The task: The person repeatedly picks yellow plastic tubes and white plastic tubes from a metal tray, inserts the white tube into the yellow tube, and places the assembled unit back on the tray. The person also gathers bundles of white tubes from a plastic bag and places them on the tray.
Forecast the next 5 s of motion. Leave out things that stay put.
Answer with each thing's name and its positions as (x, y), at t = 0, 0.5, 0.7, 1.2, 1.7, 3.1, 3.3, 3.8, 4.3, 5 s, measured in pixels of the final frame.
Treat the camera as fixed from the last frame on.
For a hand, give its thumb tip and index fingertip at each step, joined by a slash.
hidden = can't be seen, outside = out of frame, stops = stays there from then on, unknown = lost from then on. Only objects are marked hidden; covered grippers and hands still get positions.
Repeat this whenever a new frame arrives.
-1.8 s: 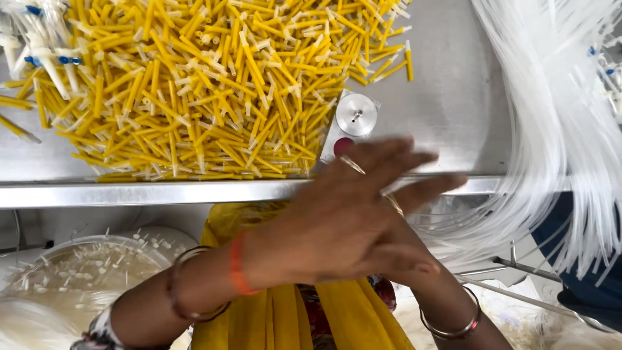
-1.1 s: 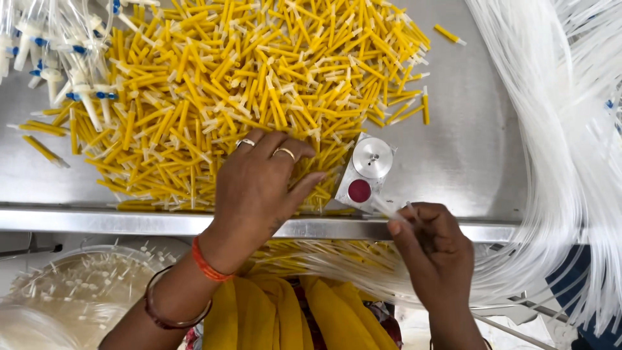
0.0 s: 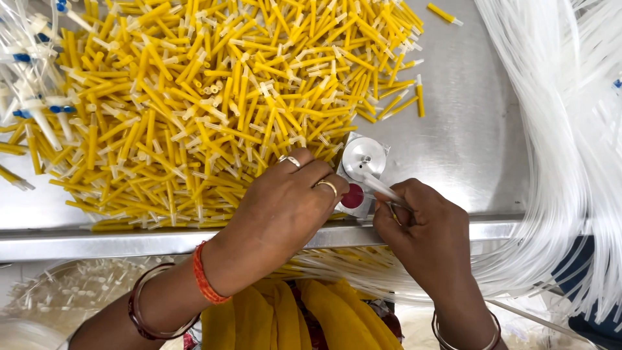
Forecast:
short yellow tube: hidden (341, 201) (347, 211) (344, 214) (341, 219) (353, 214) (352, 217) hidden hidden hidden
small bunch of white tubes: (387, 192) (412, 209) (407, 213) (403, 213) (402, 222) (411, 221) (405, 225) (453, 213) (424, 210) (381, 196)
left hand: (325, 199)/(336, 189) (327, 209)/(341, 195) (340, 220)/(348, 200) (339, 221)/(348, 206) (343, 224)/(345, 211) (346, 222)/(350, 207) (349, 223)/(352, 210) (281, 298)/(275, 291) (275, 192)/(285, 183) (345, 199)/(346, 187)
right hand: (378, 207)/(387, 202) (385, 215)/(387, 207) (374, 221)/(378, 210) (370, 220)/(376, 214) (372, 222)/(377, 213) (374, 215)/(370, 208) (365, 219)/(365, 210) (444, 222)/(426, 196) (398, 206)/(408, 201) (373, 207)/(386, 204)

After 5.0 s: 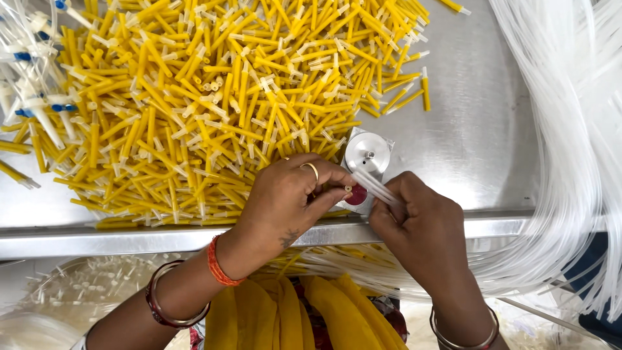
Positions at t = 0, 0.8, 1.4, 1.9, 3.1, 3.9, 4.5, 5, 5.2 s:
short yellow tube: (346, 190) (341, 216) (342, 222) (352, 223) (354, 217) hidden hidden hidden hidden
small bunch of white tubes: (384, 192) (423, 219) (402, 219) (405, 221) (405, 226) (431, 201) (401, 203) (393, 196) (429, 204)
left hand: (347, 195)/(348, 184) (338, 222)/(347, 209) (337, 225)/(348, 213) (342, 225)/(352, 209) (342, 224)/(351, 211) (282, 208)/(278, 196) (340, 200)/(338, 194) (347, 198)/(340, 193) (340, 209)/(333, 199)
right hand: (376, 204)/(389, 200) (374, 228)/(376, 220) (368, 229)/(370, 220) (365, 228)/(370, 217) (368, 222)/(369, 213) (401, 208)/(404, 199) (388, 206)/(397, 204) (384, 207)/(395, 205) (398, 214)/(401, 208)

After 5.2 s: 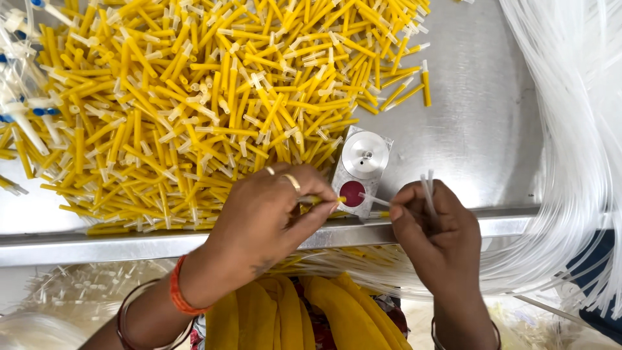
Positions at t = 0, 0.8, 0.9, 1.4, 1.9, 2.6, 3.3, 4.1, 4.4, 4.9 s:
short yellow tube: (326, 199) (333, 225) (335, 224) (346, 225) (350, 221) hidden hidden hidden hidden hidden
short yellow tube: hidden hidden hidden hidden hidden hidden hidden (332, 199) (336, 212) (337, 221)
small bunch of white tubes: (426, 199) (408, 217) (405, 220) (399, 240) (412, 240) (462, 212) (402, 203) (421, 206) (426, 226) (413, 220)
left hand: (334, 207)/(327, 197) (331, 232)/(340, 217) (333, 233)/(340, 219) (342, 227)/(347, 212) (337, 225)/(345, 210) (290, 283)/(289, 268) (327, 203)/(329, 191) (335, 210)/(332, 199) (326, 220)/(339, 202) (332, 227)/(340, 214)
right hand: (395, 210)/(398, 203) (364, 230)/(372, 222) (362, 227)/(366, 220) (358, 230)/(365, 217) (364, 226)/(365, 214) (451, 211)/(414, 189) (381, 201)/(393, 200) (392, 209)/(397, 207) (372, 230)/(375, 219) (366, 230)/(370, 223)

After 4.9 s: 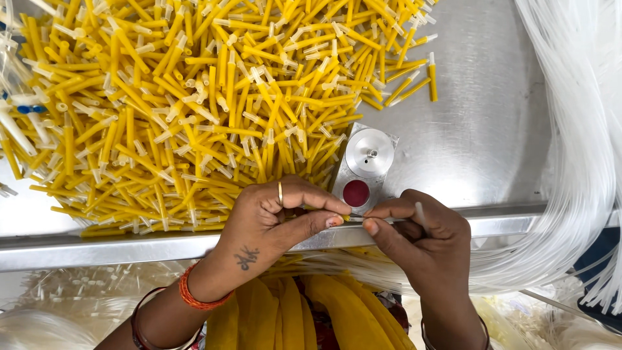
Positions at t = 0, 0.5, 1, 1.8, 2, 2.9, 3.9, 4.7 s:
short yellow tube: (338, 216) (345, 215) (348, 215) (351, 213) (351, 217) hidden hidden hidden
small bunch of white tubes: (416, 216) (414, 226) (406, 236) (413, 232) (410, 235) hidden (395, 203) (370, 216)
left hand: (333, 222)/(342, 209) (337, 222)/(345, 207) (336, 222)/(346, 205) (337, 220)/(343, 205) (337, 223)/(344, 209) (272, 196)/(281, 189) (335, 194)/(335, 192) (330, 217)/(337, 198)
right hand: (368, 225)/(372, 218) (366, 219)/(375, 212) (363, 224)/(367, 213) (370, 221)/(370, 210) (368, 222)/(368, 212) (434, 199)/(419, 189) (379, 201)/(386, 193) (372, 223)/(376, 213)

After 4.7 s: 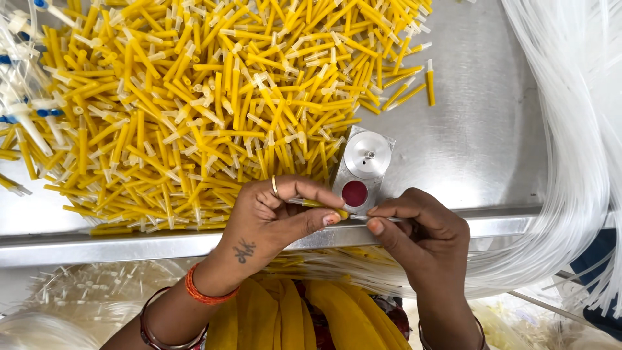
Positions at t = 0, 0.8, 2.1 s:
short yellow tube: (326, 207) (347, 219) (348, 245)
left hand: (331, 218)/(337, 200) (337, 221)/(346, 207) (331, 266)/(335, 253)
right hand: (372, 224)/(375, 214) (356, 223)/(361, 212) (363, 242)/(357, 233)

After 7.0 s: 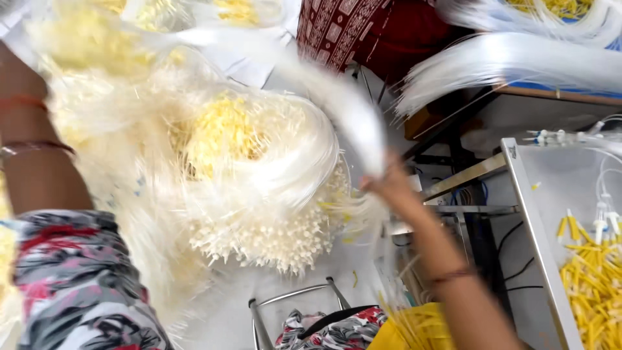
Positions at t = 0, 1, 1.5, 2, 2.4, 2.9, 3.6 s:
bundle of white tubes with yellow tips: (311, 83) (270, 153) (302, 181) hidden hidden hidden hidden
right hand: (366, 182)/(386, 143) (350, 239)/(345, 230) (450, 348)/(443, 329) outside outside outside outside

